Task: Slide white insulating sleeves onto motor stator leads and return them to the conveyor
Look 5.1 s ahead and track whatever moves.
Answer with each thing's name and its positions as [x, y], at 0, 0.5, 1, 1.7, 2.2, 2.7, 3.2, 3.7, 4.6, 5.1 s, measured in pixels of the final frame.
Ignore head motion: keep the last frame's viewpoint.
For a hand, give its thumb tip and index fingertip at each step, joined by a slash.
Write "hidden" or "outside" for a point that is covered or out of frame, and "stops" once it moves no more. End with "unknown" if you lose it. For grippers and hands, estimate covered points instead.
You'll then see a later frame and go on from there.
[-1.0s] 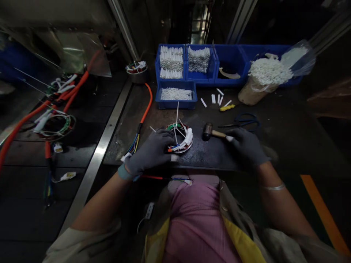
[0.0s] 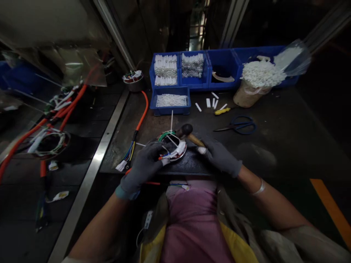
wooden-handled mallet: [196, 140] [262, 122] [256, 127] stops
blue-handled scissors: [237, 126] [235, 126] [217, 148] [200, 151] [195, 155] [194, 158] [192, 137] [183, 143] [192, 144] [186, 148]
left hand: [169, 158]/[170, 150] [170, 146]/[171, 149] [180, 143]/[182, 141] [171, 148]/[175, 144] [169, 151]/[171, 148] [158, 102]/[162, 93] [173, 120]/[176, 119] [152, 139]/[154, 136] [151, 158]/[155, 155] [149, 162]/[152, 160]
right hand: [200, 144]/[196, 138] [251, 125]/[246, 119] [218, 152]/[220, 147] [205, 158]/[211, 152] [198, 161]/[207, 156] [190, 169]/[191, 163] [194, 142]/[200, 137] [186, 149]/[192, 142] [196, 149]/[201, 142] [193, 153]/[196, 148]

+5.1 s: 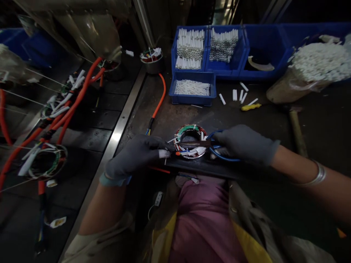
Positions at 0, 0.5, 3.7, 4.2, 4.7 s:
motor stator with orange cable: [191, 142] [191, 142] [208, 144] [201, 139] [196, 140]
blue-handled scissors: [207, 144] [245, 132] [260, 139] stops
left hand: [171, 155]/[172, 153] [192, 95]/[197, 77] [221, 164]/[211, 153] [210, 150]/[207, 138] [195, 161]/[195, 147]
right hand: [215, 150]/[218, 145] [254, 135]/[249, 130] unknown

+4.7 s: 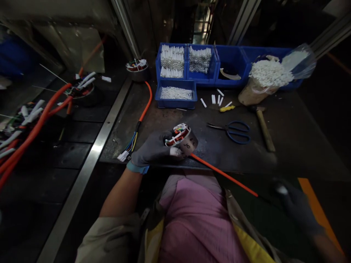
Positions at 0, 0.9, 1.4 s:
motor stator with orange cable: [183, 140] [170, 134] [169, 134]
wooden-handled mallet: [265, 129] [173, 118] [162, 93]
left hand: [180, 154]/[180, 143] [161, 129]/[164, 124] [161, 129]/[166, 122]
right hand: [277, 182]/[270, 177] [196, 134]/[188, 120] [195, 119]/[186, 100]

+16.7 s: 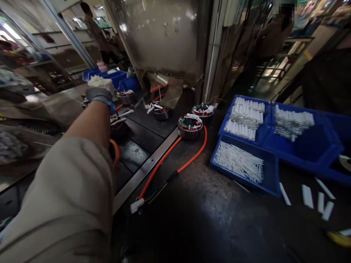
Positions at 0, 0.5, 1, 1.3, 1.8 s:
motor stator with orange cable and loose white sleeves: [161, 113] [156, 129] [150, 146] [194, 207] [234, 216]

